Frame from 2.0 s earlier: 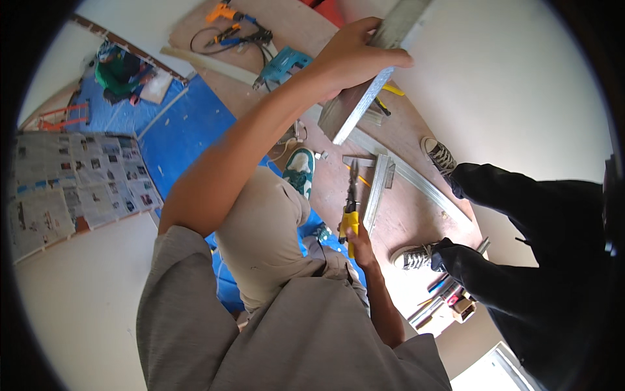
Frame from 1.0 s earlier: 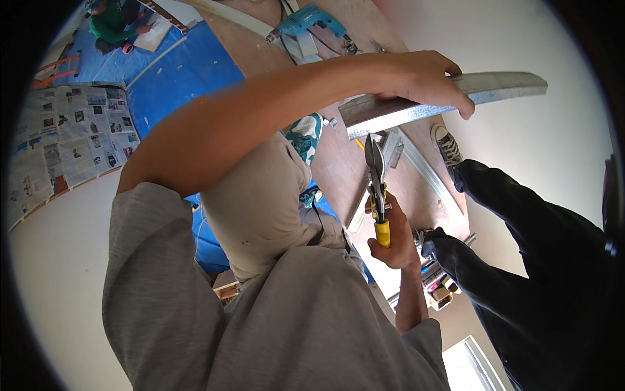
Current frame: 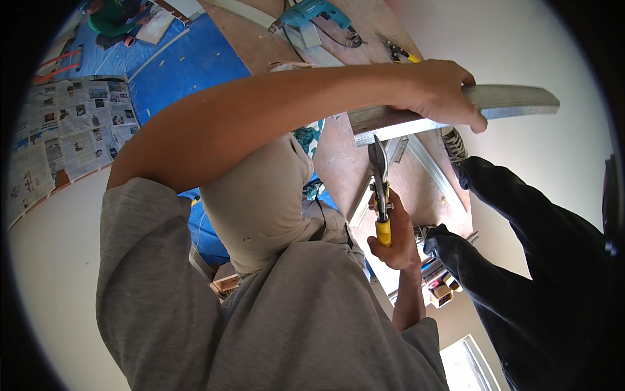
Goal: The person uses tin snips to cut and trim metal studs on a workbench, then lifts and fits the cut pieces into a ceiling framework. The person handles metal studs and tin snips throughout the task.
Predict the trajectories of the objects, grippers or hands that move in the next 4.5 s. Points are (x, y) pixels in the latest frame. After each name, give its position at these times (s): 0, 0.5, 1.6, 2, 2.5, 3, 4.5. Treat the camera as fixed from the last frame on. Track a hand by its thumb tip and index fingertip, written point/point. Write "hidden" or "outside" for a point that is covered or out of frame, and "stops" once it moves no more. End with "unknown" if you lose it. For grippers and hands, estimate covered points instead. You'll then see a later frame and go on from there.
yellow-handled tin snips: (381, 195) (375, 197) (343, 192) (316, 216) (309, 214) (256, 180) (270, 138)
short metal stud piece: (454, 108) (452, 113) (386, 106) (351, 146) (363, 158) (324, 160) (328, 153)
left hand: (474, 137)/(463, 99) (470, 137)/(461, 100) (395, 119)/(384, 108) (343, 161)/(338, 152) (352, 167)/(339, 161) (309, 157)/(302, 150) (326, 150)/(317, 142)
right hand: (371, 239)/(379, 189) (363, 237)/(377, 186) (341, 228)/(347, 196) (321, 242)/(327, 216) (309, 244)/(314, 218) (248, 203)/(257, 187) (242, 156)/(253, 151)

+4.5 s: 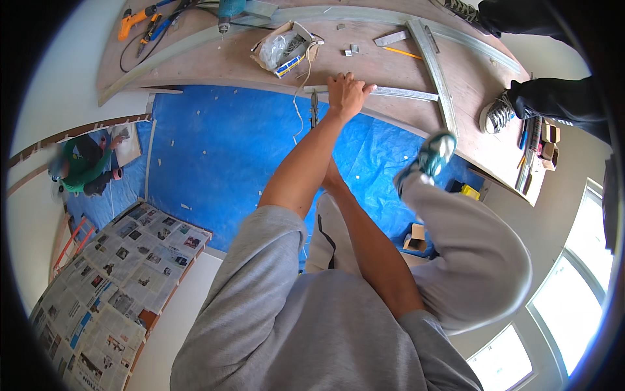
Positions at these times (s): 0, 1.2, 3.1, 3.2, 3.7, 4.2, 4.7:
yellow-handled tin snips: (314, 119) (318, 152) (322, 161) (321, 160) (320, 153) stops
short metal stud piece: (376, 91) (368, 101) (360, 95) stops
left hand: (374, 88)/(358, 89) (378, 98)/(363, 98) (311, 144)/(302, 138) (310, 151)/(305, 144) (310, 182)/(317, 163) (316, 188)/(318, 161) (320, 182)/(316, 161)
right hand: (304, 156)/(309, 144) (308, 183)/(313, 173) (309, 183)/(325, 165) (309, 183)/(324, 164) (311, 177)/(322, 157) (310, 176)/(319, 161) (309, 171)/(319, 166)

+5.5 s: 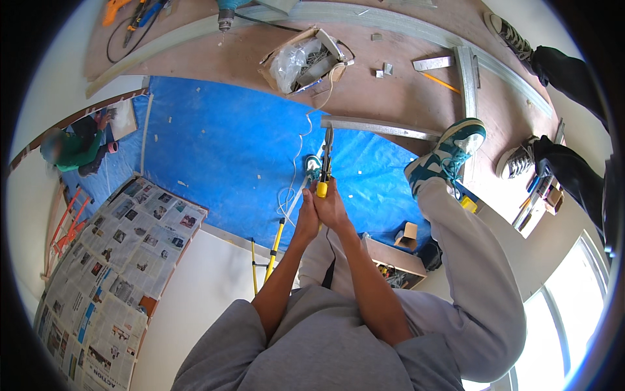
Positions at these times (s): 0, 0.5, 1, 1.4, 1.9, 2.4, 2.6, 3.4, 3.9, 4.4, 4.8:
yellow-handled tin snips: (325, 174) (325, 173) (325, 174) (334, 169) (336, 169) (337, 168) (330, 172) (326, 173) stops
left hand: (301, 189)/(318, 182) (303, 191)/(319, 186) (307, 192)/(318, 183) (328, 195)/(326, 182) (322, 185)/(316, 177) (330, 190)/(317, 181) (320, 192)/(323, 183) (317, 194)/(318, 184) (329, 196)/(318, 181) (325, 200)/(310, 179) (308, 192)/(318, 183)
right hand: (307, 188)/(324, 182) (308, 189)/(323, 186) (309, 191)/(325, 185) (320, 190)/(323, 180) (322, 182)/(326, 175) (321, 188)/(326, 178) (315, 191)/(326, 179) (312, 191)/(325, 183) (314, 192)/(322, 185) (310, 193)/(323, 185) (308, 189)/(320, 183)

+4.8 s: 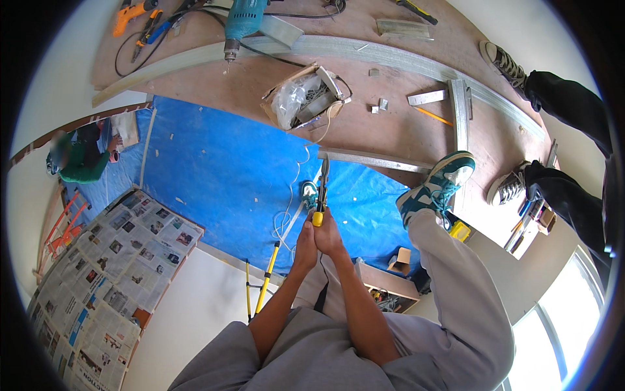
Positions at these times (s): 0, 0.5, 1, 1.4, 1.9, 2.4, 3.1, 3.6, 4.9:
yellow-handled tin snips: (320, 203) (320, 202) (320, 199) (322, 198) (324, 193) (337, 216) (325, 228) (339, 233) (344, 235)
short metal stud piece: (379, 160) (379, 160) (379, 160) (379, 160) (379, 160) (379, 160) (382, 172) (389, 142) (397, 166)
left hand: (304, 221)/(313, 212) (308, 221)/(315, 215) (304, 221)/(316, 218) (309, 217)/(318, 211) (307, 212)/(323, 224) (355, 160)/(353, 138) (333, 185)/(333, 173) (363, 182)/(354, 165) (369, 195)/(368, 180)
right hand: (304, 218)/(315, 212) (305, 218)/(314, 214) (305, 216)/(311, 217) (310, 213)/(315, 212) (308, 211)/(314, 215) (321, 230)/(323, 223) (312, 244)/(317, 244) (327, 241)/(326, 242) (335, 231)/(333, 234)

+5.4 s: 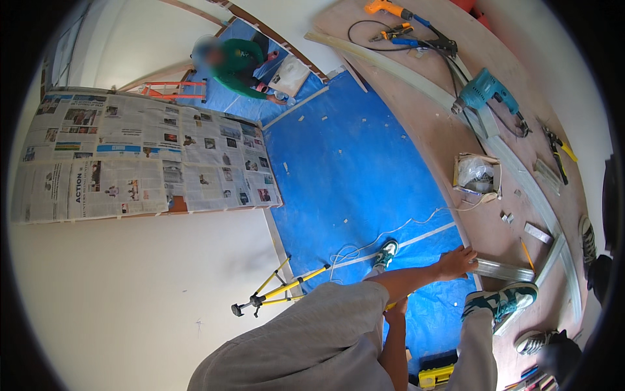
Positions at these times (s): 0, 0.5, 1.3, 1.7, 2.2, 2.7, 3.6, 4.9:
yellow-handled tin snips: (394, 304) (394, 302) (404, 290) (400, 291) (386, 302) (398, 303) hidden hidden
short metal stud piece: (496, 270) (493, 269) (481, 265) (483, 265) (470, 263) (480, 266) stops
left hand: (464, 278)/(475, 264) (463, 278)/(478, 254) (429, 246)/(429, 237) (443, 265)/(448, 240) (443, 271)/(440, 271) (445, 269)/(444, 267) (448, 265)/(445, 267) (449, 257)/(443, 242)
right hand: (402, 285)/(394, 288) (402, 288)/(396, 291) (388, 289)/(388, 295) (384, 290)/(383, 295) (396, 291)/(388, 291) (404, 291)/(397, 289) unknown

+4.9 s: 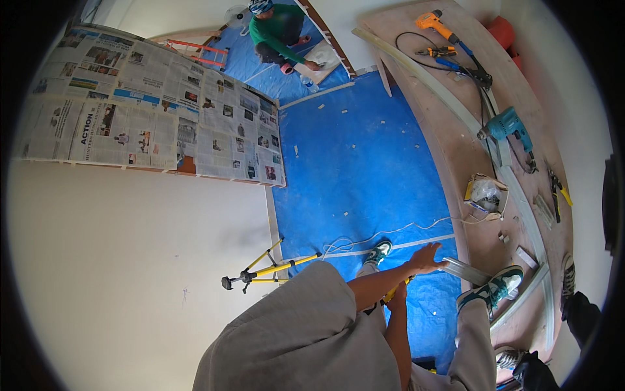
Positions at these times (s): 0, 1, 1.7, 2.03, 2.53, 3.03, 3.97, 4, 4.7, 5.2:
yellow-handled tin snips: hidden hidden hidden (394, 290) (385, 276) (397, 280) (398, 269) (398, 269) (412, 267) (405, 266)
short metal stud piece: (475, 276) (474, 278) (476, 279) (470, 278) (462, 276) (469, 277) stops
left hand: (447, 263)/(442, 249) (444, 280)/(451, 265) (447, 285)/(454, 266) (448, 270)/(444, 256) (406, 255)/(406, 253) (436, 264)/(435, 260) (396, 276)/(394, 273) (397, 276)/(395, 273) (412, 273)/(406, 270) (404, 268)/(403, 268)

